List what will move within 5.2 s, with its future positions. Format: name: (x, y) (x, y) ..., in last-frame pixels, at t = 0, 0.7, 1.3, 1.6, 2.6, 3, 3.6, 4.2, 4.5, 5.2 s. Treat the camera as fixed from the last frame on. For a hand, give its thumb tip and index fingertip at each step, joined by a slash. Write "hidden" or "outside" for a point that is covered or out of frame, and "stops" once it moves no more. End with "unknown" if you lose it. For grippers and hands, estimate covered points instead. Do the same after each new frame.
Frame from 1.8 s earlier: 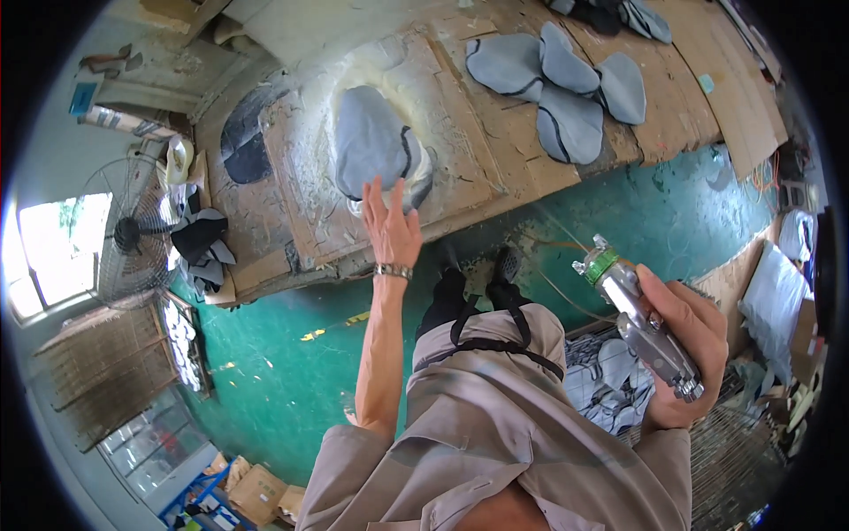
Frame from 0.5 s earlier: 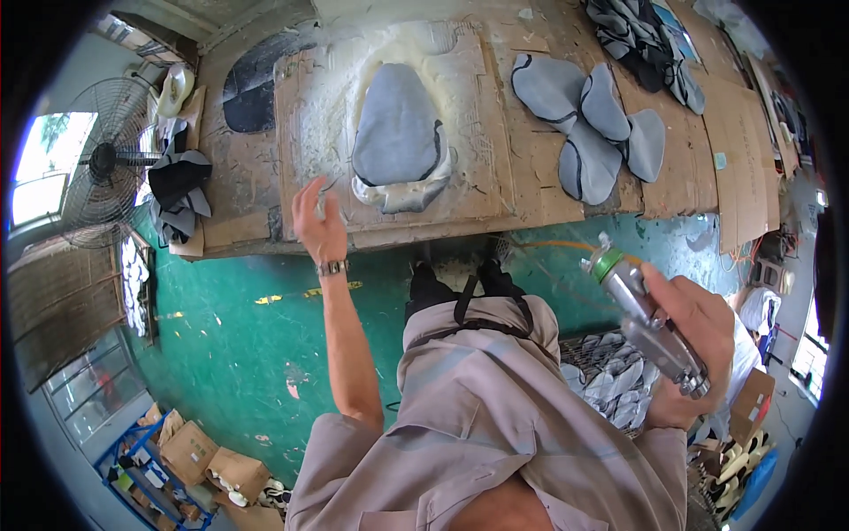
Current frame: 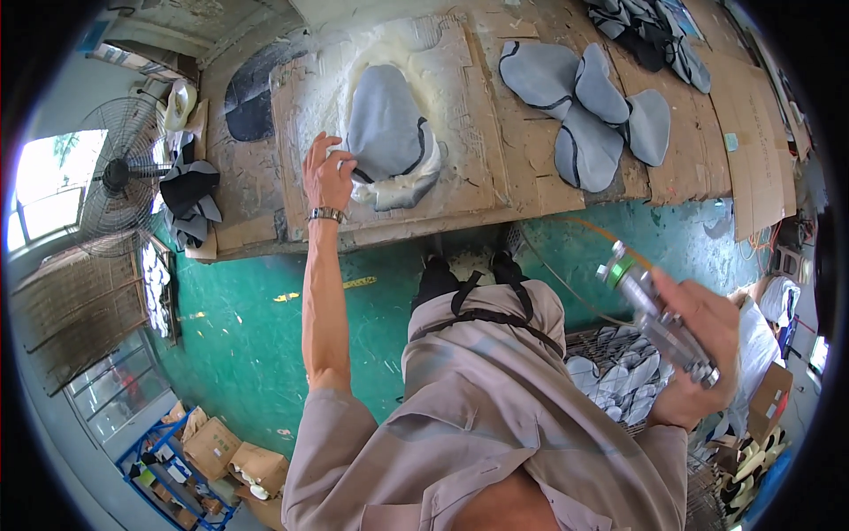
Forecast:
metal spray gun: (653, 313) (583, 351) (647, 323) (673, 319) (515, 141) (498, 147) stops
gray saddle cover with black trim: (386, 122) (383, 101) outside (635, 76) (628, 68) stops
gray saddle cover with black nose: (187, 189) (187, 189) (187, 189) (187, 189) (187, 189) (187, 189) (187, 189) (179, 191) (189, 231) (249, 234)
left hand: (352, 164)/(350, 159) (332, 97)/(332, 92) outside (623, 71)/(626, 47) (375, 257)/(371, 246) (338, 286)/(334, 277) (277, 280)/(271, 271) (189, 197)/(179, 197) (195, 245)/(180, 226) (211, 253)/(208, 238)
right hand: (667, 330)/(667, 261) (576, 399)/(598, 312) (628, 363)/(657, 305) (652, 347)/(680, 299) (509, 165)/(530, 127) (499, 194)/(508, 169) (377, 252)/(374, 237) (357, 268)/(363, 250) (234, 248)/(225, 221) (242, 248)/(248, 223)

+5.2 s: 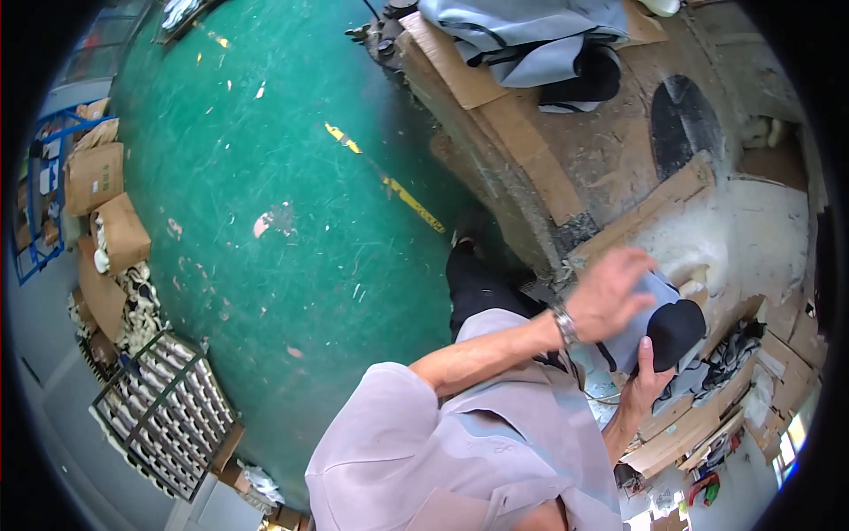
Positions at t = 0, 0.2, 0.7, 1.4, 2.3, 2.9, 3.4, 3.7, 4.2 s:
gray saddle cover with black nose: (650, 325) (633, 329) (644, 343) (650, 326) (658, 306) (677, 305) stops
gray saddle cover with black nose: hidden hidden hidden hidden hidden hidden hidden (555, 82) (514, 155)
left hand: (647, 305)/(651, 267) (619, 268)/(615, 261) (683, 342)/(685, 329) (649, 324)/(646, 318) (654, 297)/(654, 282) (649, 291)/(655, 276) (571, 85)/(553, 56) (615, 143)/(617, 126) outside
right hand: (648, 343)/(662, 325) (648, 355)/(675, 332) (661, 367)/(653, 345) (671, 352)/(661, 357) (687, 337)/(684, 337) (683, 329)/(698, 322) (677, 321)/(689, 309) stops

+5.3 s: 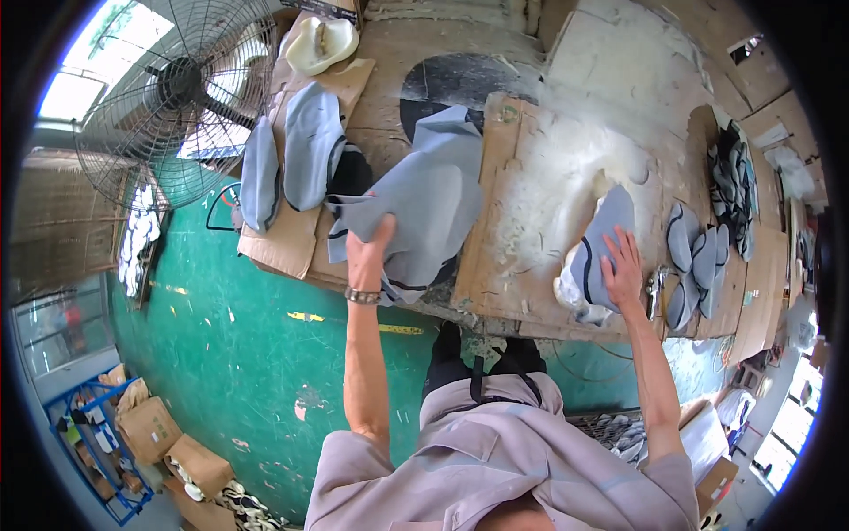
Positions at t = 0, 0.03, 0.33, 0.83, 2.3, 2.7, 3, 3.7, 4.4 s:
gray saddle cover with black trim: (418, 210) (419, 211) (466, 237) (656, 277) (617, 261) (630, 254) stops
gray saddle cover with black trim: hidden hidden hidden (453, 215) (453, 215) (453, 215) (453, 215) (567, 231) (598, 307)
left hand: (395, 219)/(379, 201) (384, 215)/(376, 201) (455, 232)/(452, 208) (600, 299)/(594, 262) (562, 257)/(560, 258) (566, 247)/(553, 236) (426, 237)/(394, 242) (551, 251)/(520, 204) (558, 297)/(561, 285)
right hand: (609, 260)/(610, 238) (608, 259)/(609, 238) (605, 259)/(613, 242) (688, 272)/(674, 269) (639, 277)/(632, 281) (625, 277)/(632, 264) (618, 276)/(623, 260) (599, 290)/(594, 274) (645, 312)/(636, 313)

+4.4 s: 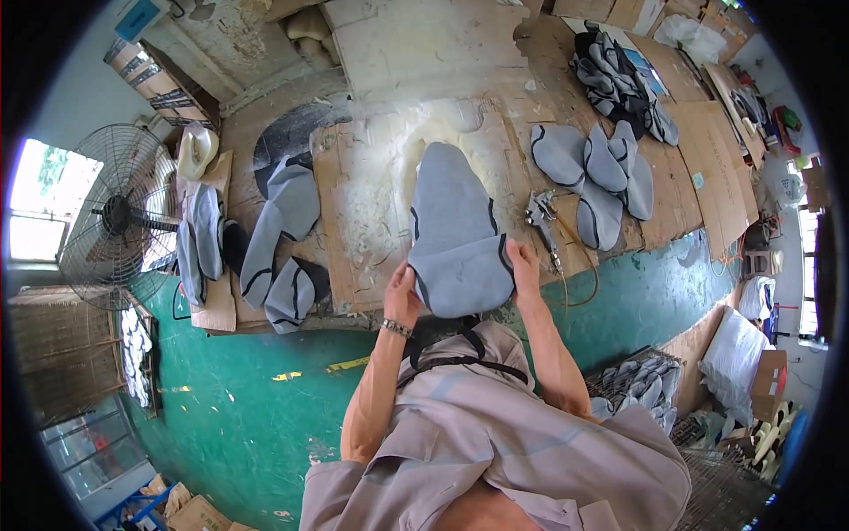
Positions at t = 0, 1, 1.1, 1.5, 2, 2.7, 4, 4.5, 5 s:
gray saddle cover with black trim: (459, 259) (451, 201) (452, 203) (446, 211) (446, 211) (446, 211) (446, 211) hidden hidden
gray saddle cover with black trim: (261, 252) (261, 252) (261, 252) (261, 252) (261, 240) (420, 156) (425, 155) (451, 211) (445, 201)
left hand: (408, 266)/(413, 255) (411, 215)/(396, 205) (417, 215)/(400, 204) (309, 229)/(290, 229) (244, 264)/(234, 272) (371, 238)/(366, 228) (334, 167)/(361, 148) (411, 245)/(402, 232) (409, 230)/(397, 215)
right hand: (511, 241)/(505, 246) (497, 197)/(501, 201) (501, 195)/(505, 190) (457, 212)/(456, 197) (453, 211)/(451, 197) (423, 170)/(412, 171) (515, 137)/(497, 124) (504, 215)/(501, 220) (472, 206)/(475, 194)

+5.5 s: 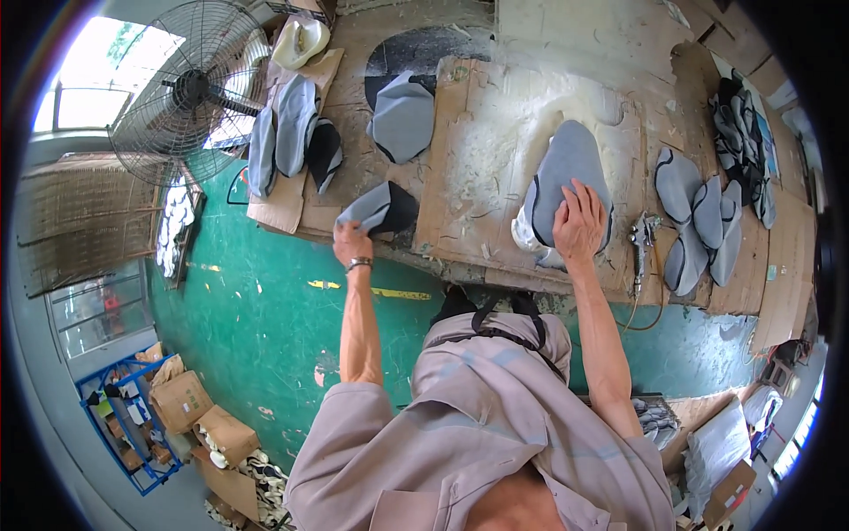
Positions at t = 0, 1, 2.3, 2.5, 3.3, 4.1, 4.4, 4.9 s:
gray saddle cover with black nose: (377, 211) (596, 161) (589, 192) (582, 203) stops
gray saddle cover with black trim: (402, 119) (402, 119) (402, 119) (402, 119) (604, 140) (590, 235) (583, 231) (472, 231)
left hand: (371, 231)/(356, 219) (516, 183)/(577, 184) (538, 192)/(525, 186) (442, 153)/(429, 162) (563, 151)/(532, 115) (528, 228)/(529, 213) (524, 240)/(519, 219) (462, 228)/(453, 193)
right hand: (570, 205)/(573, 191) (640, 160)/(634, 152) (596, 213)/(602, 201) (579, 207)/(581, 193) (629, 169)/(609, 150) (632, 254)/(623, 244) (619, 260)/(614, 257) (682, 205)/(685, 200)

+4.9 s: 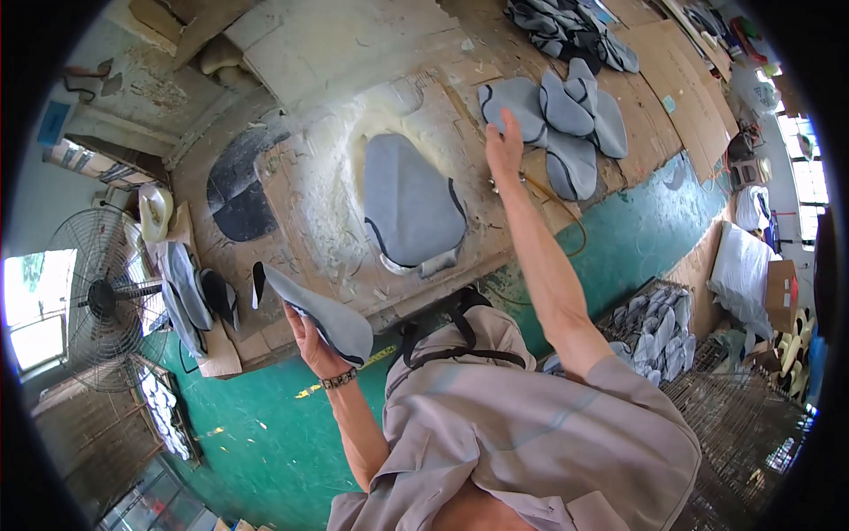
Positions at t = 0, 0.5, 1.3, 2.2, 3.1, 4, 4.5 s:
gray saddle cover with black trim: (318, 315) (385, 180) (407, 211) (409, 198) (412, 187) stops
gray saddle cover with black trim: hidden hidden hidden hidden (175, 330) (217, 291) (285, 277)
bunch of gray and black saddle covers: (190, 287) (190, 287) (190, 287) (190, 287) (184, 294) (222, 313) (203, 330)
left hand: (306, 321)/(287, 297) (321, 228)/(305, 198) (363, 241)/(347, 231) (377, 226)/(357, 221) (216, 312)/(190, 316) (241, 322)/(235, 322) (306, 321)/(276, 298)
right hand: (485, 128)/(487, 120) (455, 180)/(420, 180) (433, 164)/(439, 169) (399, 136)/(394, 126) (392, 229)/(385, 211) (391, 231)/(381, 213) (309, 277)/(305, 260)

